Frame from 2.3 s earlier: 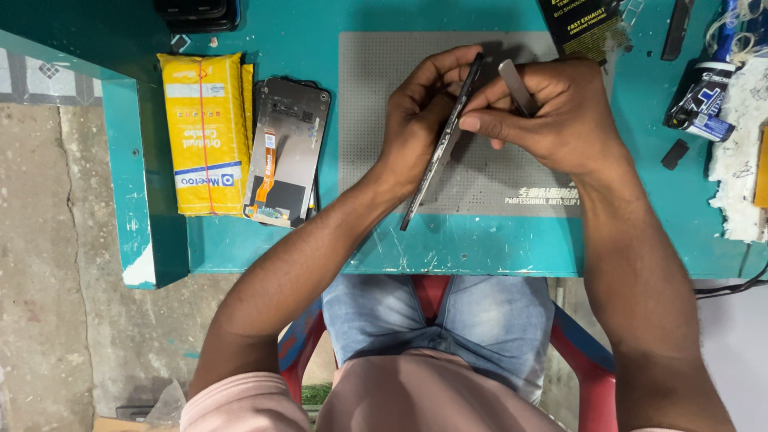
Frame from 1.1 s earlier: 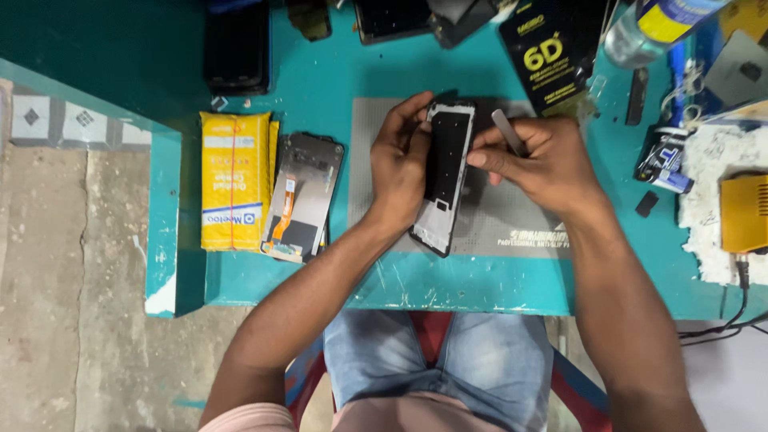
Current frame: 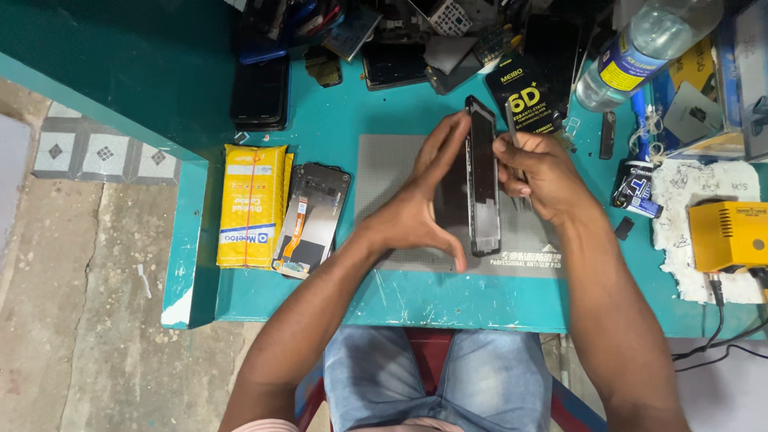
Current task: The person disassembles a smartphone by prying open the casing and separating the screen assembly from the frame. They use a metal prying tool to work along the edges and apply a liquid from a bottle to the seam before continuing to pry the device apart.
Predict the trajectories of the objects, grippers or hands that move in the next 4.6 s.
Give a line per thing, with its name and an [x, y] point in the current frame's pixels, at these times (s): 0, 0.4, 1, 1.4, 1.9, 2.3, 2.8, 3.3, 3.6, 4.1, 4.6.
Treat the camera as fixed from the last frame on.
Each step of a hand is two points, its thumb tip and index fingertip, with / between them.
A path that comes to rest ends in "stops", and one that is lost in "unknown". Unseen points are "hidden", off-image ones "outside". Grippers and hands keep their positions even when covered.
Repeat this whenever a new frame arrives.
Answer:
black smartphone frame without screen: [482, 176] [463, 180] [456, 185] [457, 189] [451, 198] [453, 195] [448, 199] stops
metal tweezers: [516, 150] [500, 159] [491, 165] [495, 152] [532, 161] [542, 244] [516, 271] [490, 290] [488, 288] [489, 286] [507, 285]
left hand: [463, 272]/[459, 119] [469, 276]/[433, 122] [460, 273]/[451, 128] [467, 270]/[459, 149] [454, 272]/[464, 165] [453, 270]/[460, 166] [448, 275]/[450, 169] [444, 276]/[445, 171] [444, 276]/[446, 172] [449, 277]/[451, 172] [449, 273]/[453, 172]
right hand: [499, 142]/[497, 157] [477, 149]/[480, 168] [469, 162]/[471, 180] [481, 150]/[473, 166] [521, 141]/[526, 175] [517, 238]/[523, 225] [501, 264]/[512, 240] [478, 278]/[480, 257] [477, 278]/[479, 257] [474, 279]/[481, 252] [493, 271]/[493, 254]

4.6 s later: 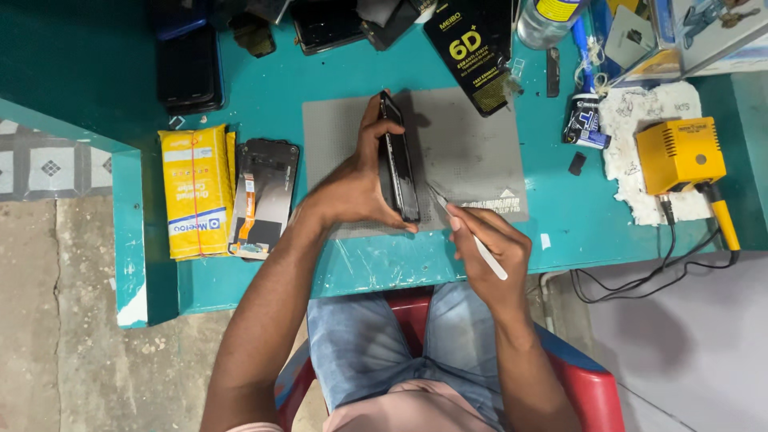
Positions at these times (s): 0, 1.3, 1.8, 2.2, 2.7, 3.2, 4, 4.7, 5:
metal tweezers: [468, 233] [446, 241] [446, 243] [441, 227] [447, 237] [446, 236] [447, 234] stops
right hand: [453, 221]/[450, 203] [436, 236]/[438, 219] [434, 237]/[434, 220] [430, 223]/[428, 204] [435, 228]/[434, 214] stops

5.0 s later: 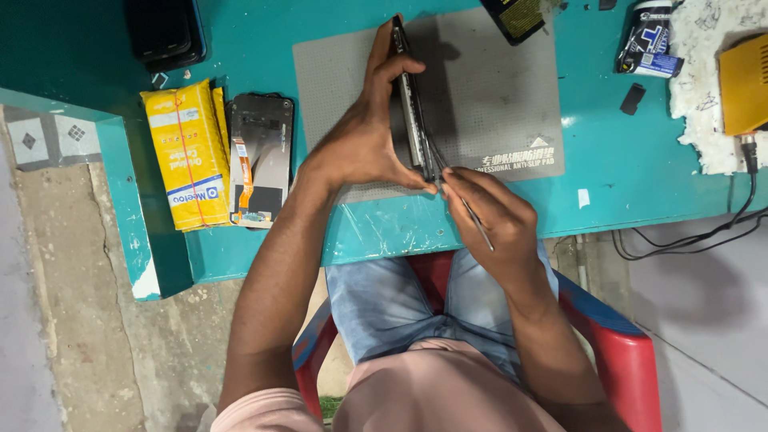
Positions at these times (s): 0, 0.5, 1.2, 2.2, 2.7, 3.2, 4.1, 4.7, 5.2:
black smartphone frame without screen: [414, 101] [411, 102] [409, 106] [413, 103] [413, 103] [409, 100] [410, 95] [404, 83] [402, 88]
metal tweezers: [460, 193] [469, 195] [475, 191] [481, 201] [479, 200] [468, 192] [476, 142] [465, 101] [487, 98]
left hand: [429, 191]/[416, 63] [428, 198]/[410, 61] [425, 202]/[407, 72] [429, 197]/[408, 73] [426, 196]/[407, 71] [424, 191]/[406, 61] [431, 180]/[415, 43] [423, 167]/[405, 31] [423, 168]/[403, 29]
right hand: [447, 189]/[448, 170] [450, 193]/[454, 162] [461, 181]/[468, 150] [470, 193]/[471, 178] [469, 193]/[469, 178] [461, 190]/[460, 177] [446, 146]/[452, 127] [438, 103]/[436, 99] [458, 99]/[462, 74]

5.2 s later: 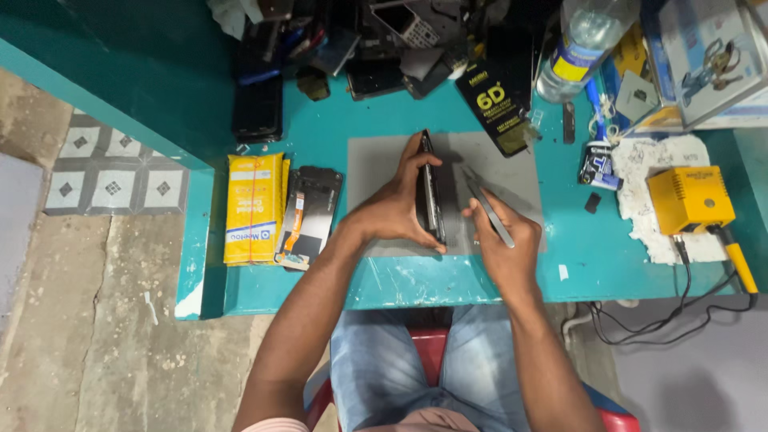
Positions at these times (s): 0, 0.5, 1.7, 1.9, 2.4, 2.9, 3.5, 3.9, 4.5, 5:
metal tweezers: [487, 206] [474, 198] [481, 190] [481, 190] [481, 190] [481, 190] [481, 190] [481, 190] [489, 178] [501, 168]
left hand: [439, 250]/[437, 153] [444, 251]/[440, 157] [447, 241]/[439, 152] [448, 243]/[444, 155] [446, 245]/[441, 138] [450, 244]/[447, 141] stops
right hand: [473, 199]/[475, 185] [485, 199]/[454, 161] [36, 315]/outside [133, 343]/outside [446, 152]/[469, 157] [470, 171]/[491, 174] [475, 170]/[490, 174] [477, 160]/[484, 160] [476, 163]/[477, 126] [475, 137]/[485, 117]

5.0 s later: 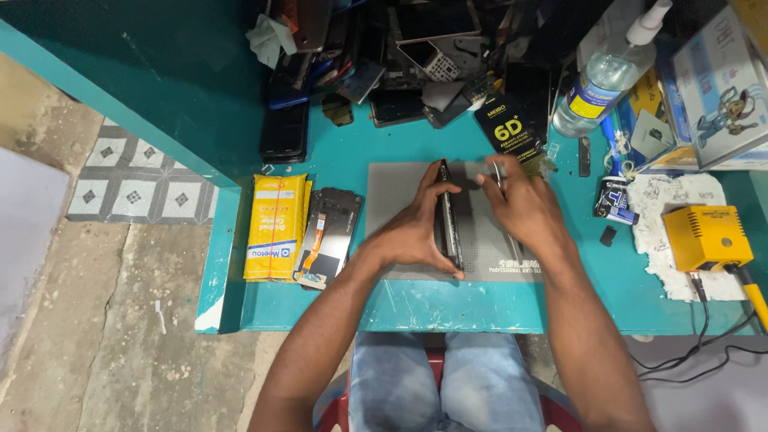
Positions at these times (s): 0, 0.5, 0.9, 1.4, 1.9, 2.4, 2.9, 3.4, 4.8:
black smartphone frame without screen: [449, 217] [450, 218] [450, 218] [448, 219] [448, 219] [443, 210] [431, 214] [428, 214] [439, 215]
metal tweezers: [508, 209] [496, 219] [496, 223] [496, 221] [493, 228] [492, 236] [495, 239] [490, 232] [488, 237]
left hand: [456, 282]/[454, 184] [456, 283]/[456, 184] [456, 283]/[453, 186] [456, 284]/[452, 186] [456, 285]/[452, 187] [459, 276]/[438, 176] [459, 294]/[408, 185] [455, 294]/[409, 189] [456, 284]/[434, 184]
right hand: [483, 179]/[493, 161] [483, 182]/[489, 193] [480, 177]/[484, 195] [481, 182]/[477, 178] [476, 187]/[477, 183] [474, 190]/[474, 182] [465, 194]/[470, 191] [462, 199]/[475, 194] [500, 230]/[468, 222]

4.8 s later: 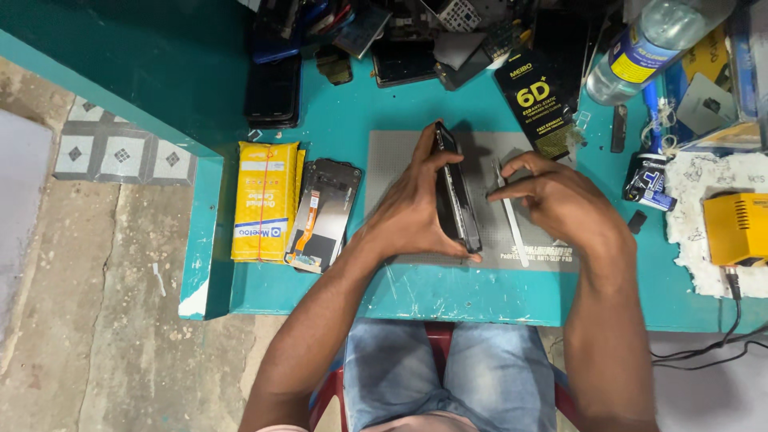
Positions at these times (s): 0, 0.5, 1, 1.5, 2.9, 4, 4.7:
black smartphone frame without screen: [457, 188] [455, 193] [456, 193] [452, 194] [455, 192] [454, 194] [366, 204]
metal tweezers: [510, 214] [511, 214] [503, 214] [536, 176] [528, 239] [523, 242] [537, 235]
left hand: [471, 265]/[453, 153] [465, 270]/[457, 157] [467, 268]/[459, 156] [458, 269]/[460, 156] [461, 267]/[461, 157] [462, 263]/[457, 155] [419, 288]/[330, 151]
right hand: [525, 206]/[489, 195] [523, 196]/[498, 192] [503, 204]/[490, 188] [513, 168]/[503, 151] [511, 231]/[515, 215] [509, 240]/[518, 219] [534, 217]/[540, 201]

